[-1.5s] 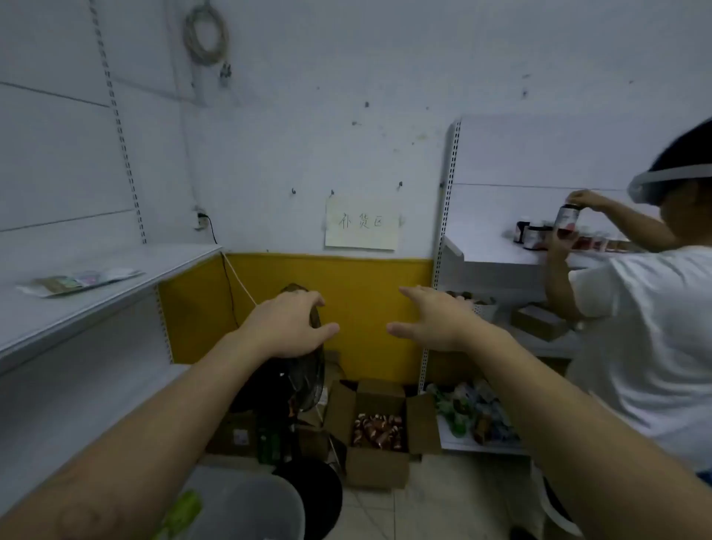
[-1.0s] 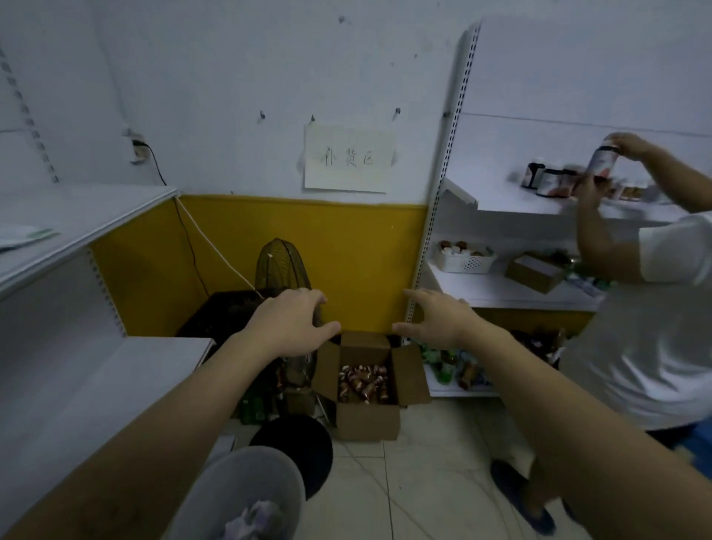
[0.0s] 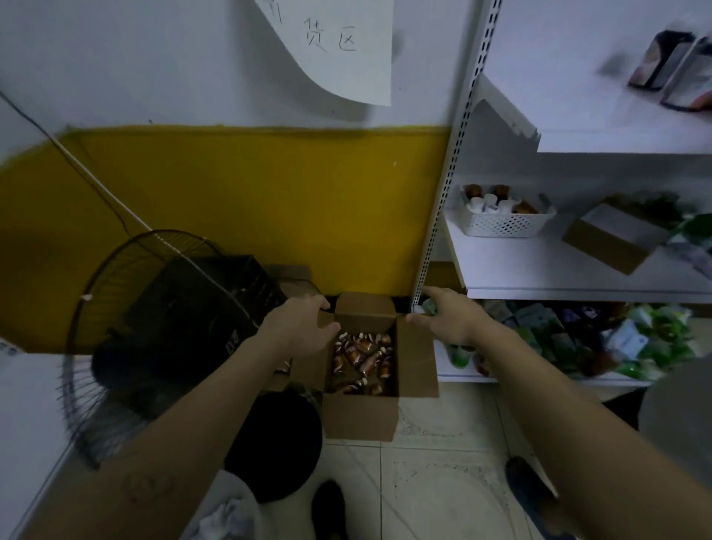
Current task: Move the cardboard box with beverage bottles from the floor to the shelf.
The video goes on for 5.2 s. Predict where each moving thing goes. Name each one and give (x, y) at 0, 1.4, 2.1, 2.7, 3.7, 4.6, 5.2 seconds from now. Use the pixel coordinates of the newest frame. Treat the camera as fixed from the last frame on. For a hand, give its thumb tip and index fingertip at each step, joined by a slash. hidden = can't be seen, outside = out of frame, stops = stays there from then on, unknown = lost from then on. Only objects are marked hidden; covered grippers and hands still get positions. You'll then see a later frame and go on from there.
open cardboard box: (363, 365) (363, 365) (363, 365) (363, 361) (364, 361) (366, 323) (358, 242)
brown Nescafe coffee bottle: hidden hidden hidden (345, 381) (345, 381) (342, 343) (329, 267)
brown Nescafe coffee bottle: hidden hidden hidden (366, 374) (366, 374) (366, 331) (359, 255)
brown Nescafe coffee bottle: hidden (339, 357) (339, 357) (339, 357) (339, 357) (332, 320) (317, 250)
brown Nescafe coffee bottle: hidden (385, 363) (385, 363) (385, 363) (385, 363) (390, 321) (390, 246)
brown Nescafe coffee bottle: hidden (352, 351) (352, 351) (352, 351) (352, 351) (348, 313) (337, 239)
brown Nescafe coffee bottle: hidden (370, 361) (370, 361) (370, 361) (370, 361) (372, 325) (367, 250)
left hand: (341, 322)/(326, 301) (371, 334)/(369, 336) (374, 351)/(373, 353) (321, 350)/(313, 348) (330, 345)/(323, 352) (323, 280)/(316, 287) (291, 170)/(287, 179)
right hand: (401, 314)/(420, 284) (406, 346)/(416, 347) (413, 351)/(427, 349) (381, 354)/(391, 361) (398, 349)/(403, 354) (407, 276)/(418, 279) (413, 168)/(420, 171)

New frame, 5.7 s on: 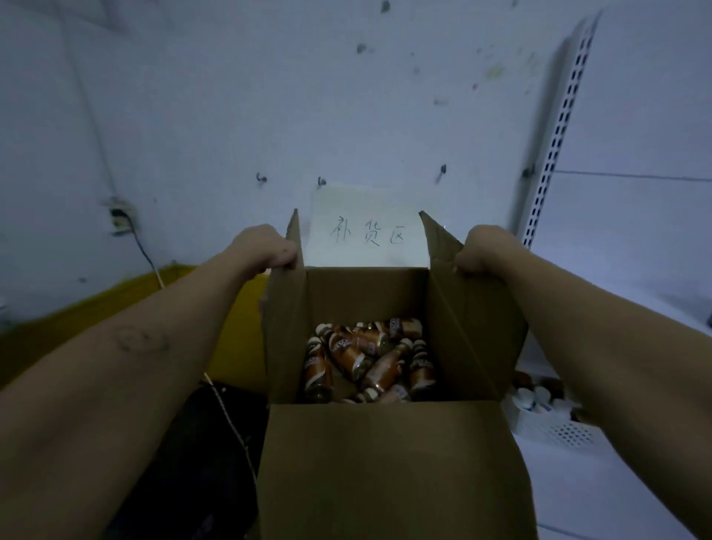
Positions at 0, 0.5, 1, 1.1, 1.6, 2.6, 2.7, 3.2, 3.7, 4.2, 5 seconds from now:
open cardboard box: (376, 356) (315, 289) outside outside hidden hidden hidden hidden hidden hidden hidden
brown Nescafe coffee bottle: (317, 372) (234, 317) outside outside hidden hidden hidden hidden hidden hidden hidden
brown Nescafe coffee bottle: (422, 372) (377, 300) (98, 285) outside hidden hidden hidden hidden hidden hidden hidden
brown Nescafe coffee bottle: (346, 354) (271, 303) outside outside hidden hidden hidden hidden hidden hidden hidden
brown Nescafe coffee bottle: (385, 370) (331, 305) (61, 294) outside hidden hidden hidden hidden hidden hidden hidden
left hand: (292, 266)/(276, 270) (154, 152)/(127, 146) unknown
right hand: (456, 268)/(469, 259) (413, 160)/(438, 140) (143, 23)/outside (28, 13)/outside unknown

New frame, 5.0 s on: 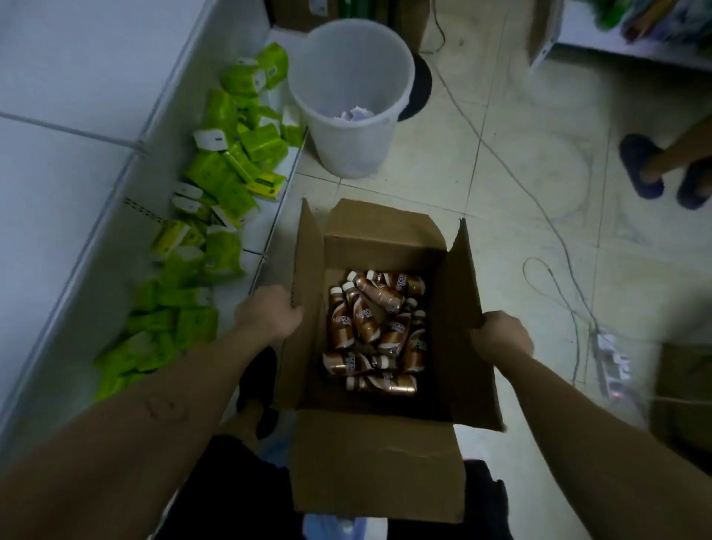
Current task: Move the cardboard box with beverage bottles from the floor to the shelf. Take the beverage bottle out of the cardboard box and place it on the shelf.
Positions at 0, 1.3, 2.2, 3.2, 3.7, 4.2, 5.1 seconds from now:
open cardboard box: (380, 334) (358, 328) stops
brown Nescafe coffee bottle: (350, 363) (316, 395) (340, 343) (229, 383) outside outside outside
brown Nescafe coffee bottle: (386, 384) (338, 410) (352, 366) (259, 423) outside outside outside
brown Nescafe coffee bottle: (415, 345) (389, 339) stops
brown Nescafe coffee bottle: (396, 331) (376, 327) stops
left hand: (304, 306)/(284, 321) (311, 377)/(307, 367) (331, 358)/(338, 333) (263, 390)/(230, 344) outside outside outside
right hand: (474, 330)/(478, 333) (355, 394)/(370, 376) (359, 371)/(362, 358) (258, 399)/(285, 361) outside outside outside

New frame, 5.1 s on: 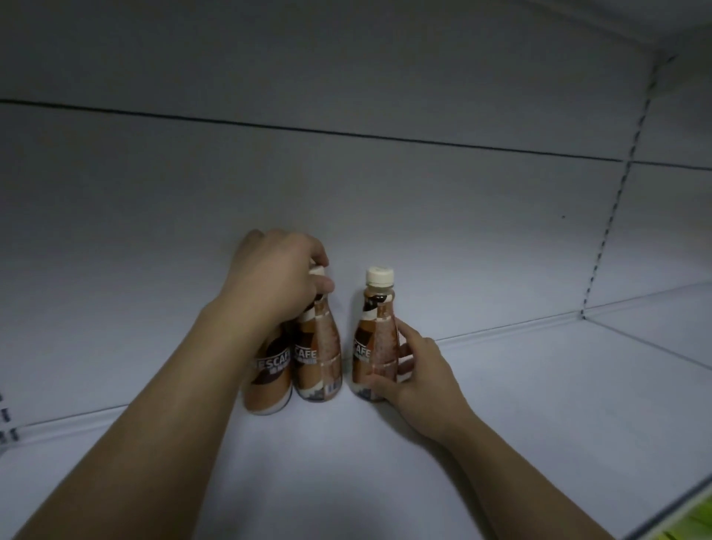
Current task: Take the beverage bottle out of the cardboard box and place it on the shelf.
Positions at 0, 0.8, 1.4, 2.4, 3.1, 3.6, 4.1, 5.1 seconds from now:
brown Nescafe coffee bottle: (375, 337) (358, 330) (399, 340) stops
left hand: (336, 280)/(326, 257) (338, 287)/(330, 253) (478, 392)/(462, 313) unknown
right hand: (363, 379)/(382, 318) (345, 368)/(363, 336) (452, 387)/(480, 304) unknown

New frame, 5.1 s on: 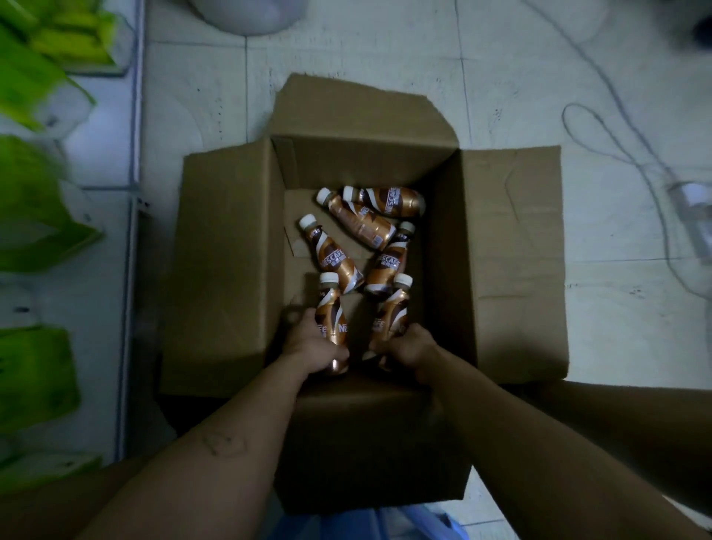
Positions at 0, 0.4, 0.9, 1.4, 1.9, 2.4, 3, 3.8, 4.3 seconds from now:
brown Nescafe coffee bottle: (330, 321) (302, 234) hidden hidden hidden hidden hidden hidden hidden
brown Nescafe coffee bottle: (390, 317) (364, 227) hidden hidden hidden hidden hidden hidden hidden
left hand: (349, 354)/(322, 313) (326, 339)/(292, 238) unknown
right hand: (372, 344)/(378, 336) (354, 305)/(352, 274) unknown

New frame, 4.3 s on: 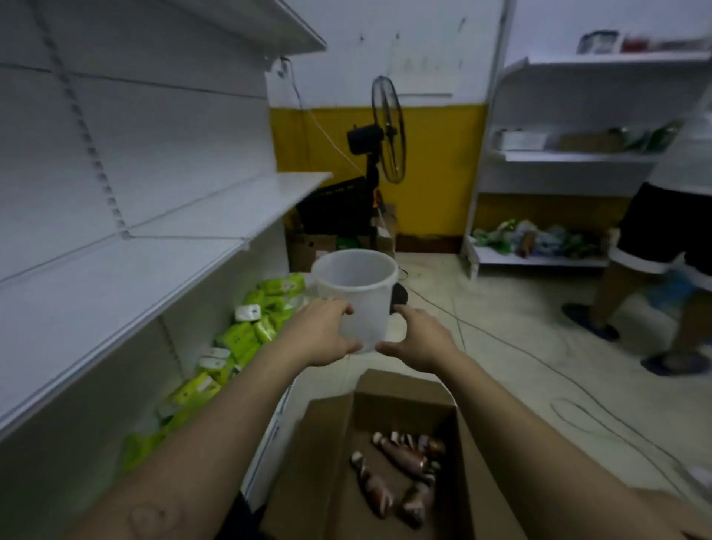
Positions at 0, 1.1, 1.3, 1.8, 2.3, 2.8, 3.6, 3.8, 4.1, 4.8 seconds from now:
brown Nescafe coffee bottle: (373, 487) (372, 471) (373, 479) (391, 505) (392, 501) (393, 389) (157, 224) (19, 244) outside outside
brown Nescafe coffee bottle: (418, 499) (419, 483) (419, 486) (417, 505) (416, 510) (421, 395) (209, 217) (90, 230) outside outside
left hand: (367, 341)/(352, 307) (398, 482)/(364, 490) (394, 485)/(368, 488) (403, 533)/(384, 506) (397, 529)/(388, 502) (399, 420)/(389, 387) (177, 254)/(157, 213) (50, 278)/(20, 212) outside outside
right hand: (373, 345)/(391, 306) (418, 491)/(434, 496) (410, 495)/(424, 502) (403, 521)/(421, 520) (404, 530)/(422, 521) (404, 421)/(427, 403) (192, 267)/(227, 227) (78, 285)/(119, 238) outside/(26, 271) outside/(13, 267)

